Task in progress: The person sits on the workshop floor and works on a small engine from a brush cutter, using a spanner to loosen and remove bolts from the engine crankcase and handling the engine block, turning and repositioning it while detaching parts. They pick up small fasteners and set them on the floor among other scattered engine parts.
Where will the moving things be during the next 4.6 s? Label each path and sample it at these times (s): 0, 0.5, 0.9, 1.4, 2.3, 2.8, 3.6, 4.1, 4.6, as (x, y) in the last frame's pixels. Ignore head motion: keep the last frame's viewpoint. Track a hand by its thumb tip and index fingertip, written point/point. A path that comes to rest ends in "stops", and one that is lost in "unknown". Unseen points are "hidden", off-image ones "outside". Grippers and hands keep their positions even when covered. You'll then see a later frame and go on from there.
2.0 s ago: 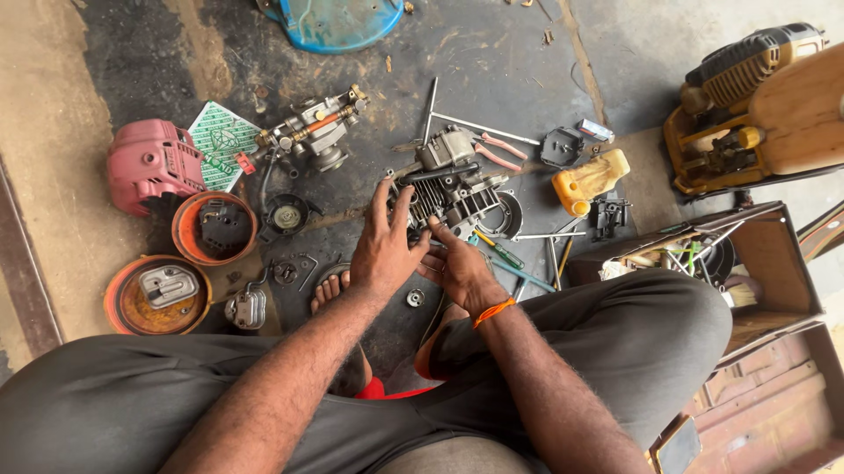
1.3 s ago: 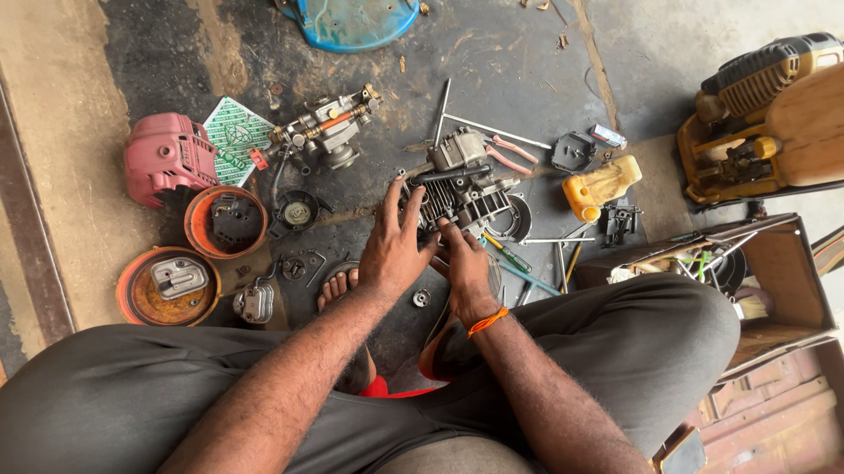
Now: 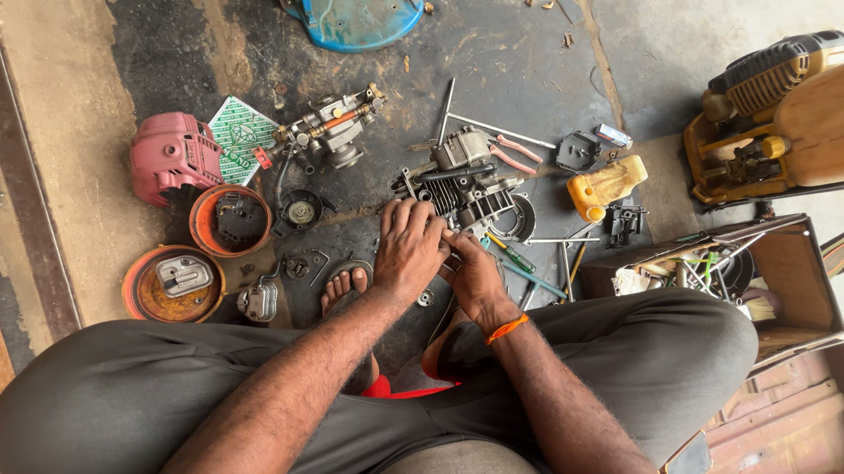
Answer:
small finned engine block: (463, 194) (462, 192) (456, 193) (455, 194) (447, 201) stops
small dark metal engine part: hidden hidden hidden hidden (446, 248) (443, 272) (424, 263) (419, 264) (427, 255)
left hand: (441, 244)/(437, 224) (448, 218)/(438, 212) (434, 236)/(447, 228) (430, 228)/(438, 223) (452, 248)/(452, 234) (449, 278)/(438, 254) (428, 250)/(424, 253) (421, 245)/(430, 252) (427, 249)/(424, 250)
right hand: (450, 231)/(442, 230) (457, 228)/(443, 230) (444, 241)/(438, 237) (452, 239)/(441, 244) (449, 252)/(449, 249) (445, 292)/(453, 263) (432, 278)/(435, 260) (435, 276)/(438, 255) (433, 269)/(437, 252)

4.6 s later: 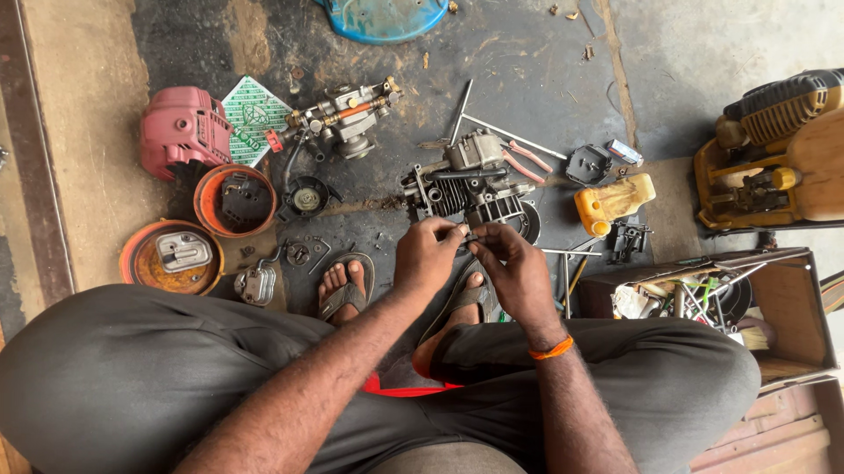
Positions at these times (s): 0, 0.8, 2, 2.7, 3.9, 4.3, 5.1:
small finned engine block: (470, 192) (452, 180) (456, 173) (457, 173) (462, 172) (463, 172) (470, 170)
small dark metal engine part: (466, 237) (427, 207) (438, 189) (441, 191) (447, 186) (449, 187) (454, 187)
left hand: (465, 231)/(459, 233) (416, 216)/(417, 205) (427, 200)/(426, 181) (438, 200)/(429, 184) (440, 197)/(437, 178) (441, 196)/(438, 180) (453, 201)/(442, 182)
right hand: (473, 250)/(477, 234) (432, 206)/(438, 194) (441, 190)/(448, 179) (447, 193)/(456, 183) (453, 189)/(459, 177) (455, 190)/(460, 178) (462, 189)/(466, 178)

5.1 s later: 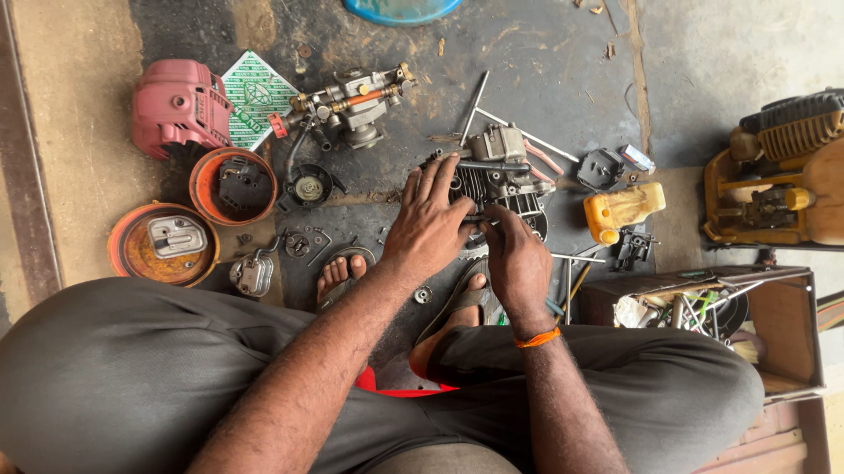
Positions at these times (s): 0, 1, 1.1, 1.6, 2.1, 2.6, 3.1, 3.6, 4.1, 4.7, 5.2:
small finned engine block: (487, 184) (479, 187) (478, 186) (483, 183) (487, 181) (480, 180) (446, 176) (460, 177) (471, 171) (468, 188) (447, 183)
small dark metal engine part: (475, 220) (467, 220) (466, 218) (470, 217) (472, 213) hidden hidden hidden hidden hidden (433, 218)
left hand: (472, 233)/(461, 211) (464, 238)/(468, 174) (465, 238)/(467, 158) (476, 238)/(462, 154) (477, 230)/(466, 146) (449, 212)/(457, 147) (418, 211)/(422, 140) (438, 222)/(436, 145) (458, 225)/(448, 137) (456, 238)/(446, 149) (439, 232)/(427, 143)
right hand: (485, 225)/(490, 212) (477, 224)/(484, 211) (476, 224)/(482, 210) (480, 223)/(486, 208) (482, 210)/(495, 205) (464, 204)/(479, 206) (432, 199)/(444, 201) (442, 202)/(459, 201) (458, 194)/(469, 192) (457, 212)/(466, 208) (450, 231)/(444, 200)

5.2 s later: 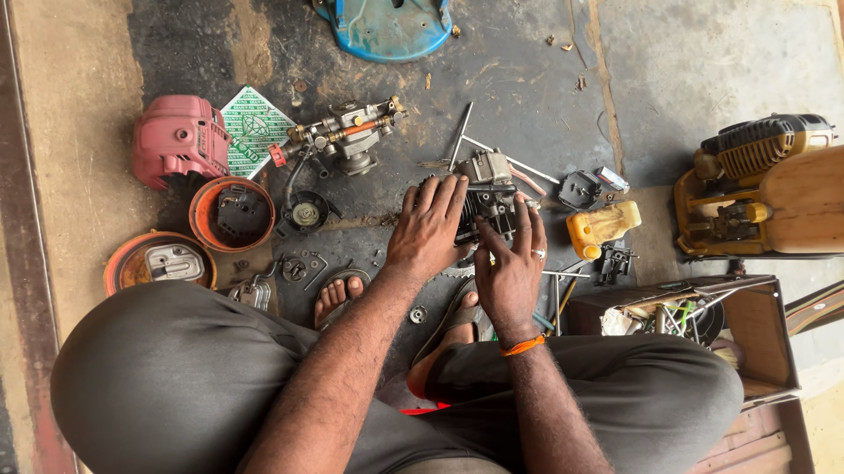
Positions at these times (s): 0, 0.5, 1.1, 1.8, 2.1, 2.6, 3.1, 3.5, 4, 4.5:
small finned engine block: (479, 208) (484, 206) (491, 202) (512, 205) (514, 226) (531, 218) (522, 212) (516, 209) (522, 210) (524, 209)
left hand: (470, 251)/(460, 175) (474, 247)/(465, 173) (480, 242)/(470, 171) (475, 241)/(494, 200) (502, 264)/(502, 210) (528, 254)/(519, 203) (515, 251)/(508, 201) (510, 245)/(504, 201) (514, 247)/(517, 213) (517, 250)/(520, 215)
right hand: (484, 250)/(478, 223) (480, 245)/(480, 222) (482, 234)/(485, 220) (497, 243)/(508, 218) (529, 260)/(532, 261) (529, 235)/(508, 242) (522, 230)/(500, 238) (517, 229)/(497, 240) (519, 225)/(501, 242) (535, 234)/(511, 244)

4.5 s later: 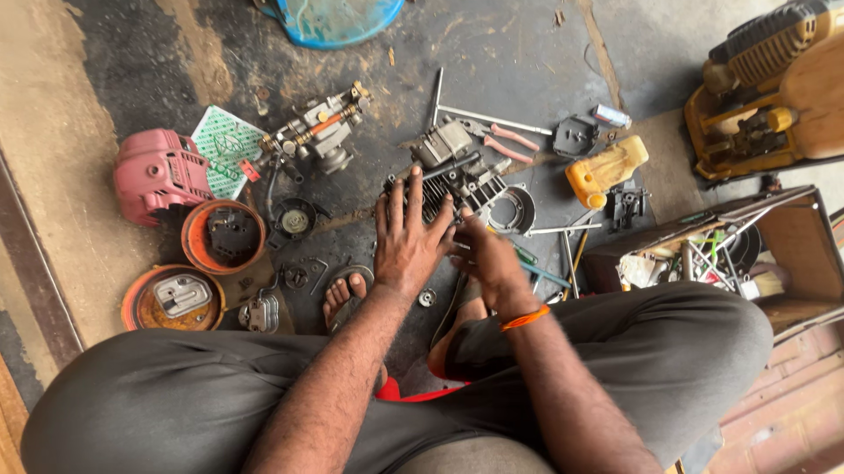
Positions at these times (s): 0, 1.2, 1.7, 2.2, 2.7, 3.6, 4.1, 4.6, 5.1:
small finned engine block: (455, 184) (431, 195) (417, 173) (423, 196) (465, 220) (468, 208) stops
long thin steel bolt: hidden hidden hidden hidden (480, 272) (479, 261) (477, 261) (481, 252) (479, 249)
left hand: (456, 230)/(451, 192) (432, 243)/(430, 201) (421, 215)/(419, 179) (431, 240)/(426, 199) (464, 255)/(463, 218) (468, 245)/(463, 207) stops
right hand: (470, 209)/(452, 224) (349, 279)/(344, 263) (328, 246)/(329, 229) (395, 296)/(394, 292) (505, 279)/(502, 270) (502, 262)/(502, 254) (497, 268)/(497, 259) (501, 264)/(502, 252) (492, 268)/(502, 251)

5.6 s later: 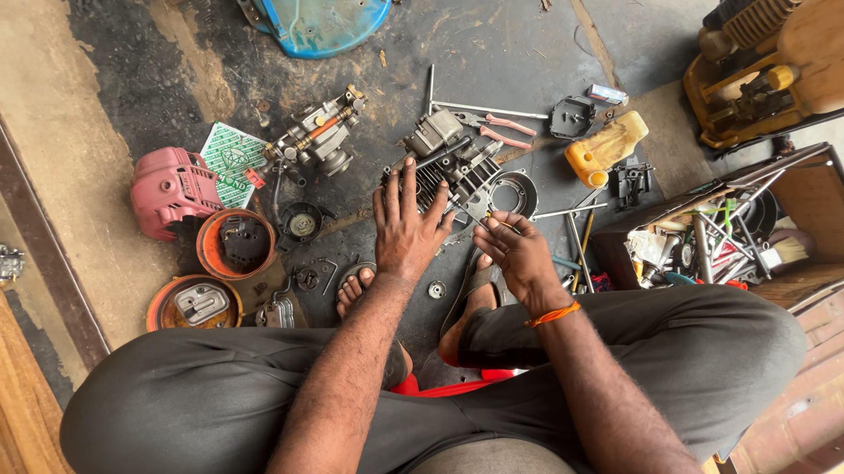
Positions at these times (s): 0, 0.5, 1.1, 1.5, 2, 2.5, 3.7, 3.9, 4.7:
right hand: (496, 220)/(493, 214) (483, 227)/(483, 218) (479, 233)/(483, 220) (487, 214)/(472, 222) (489, 215)/(471, 238) (472, 242)/(497, 222) (469, 233)/(497, 222) (479, 230)/(490, 236) (495, 217)/(471, 242)

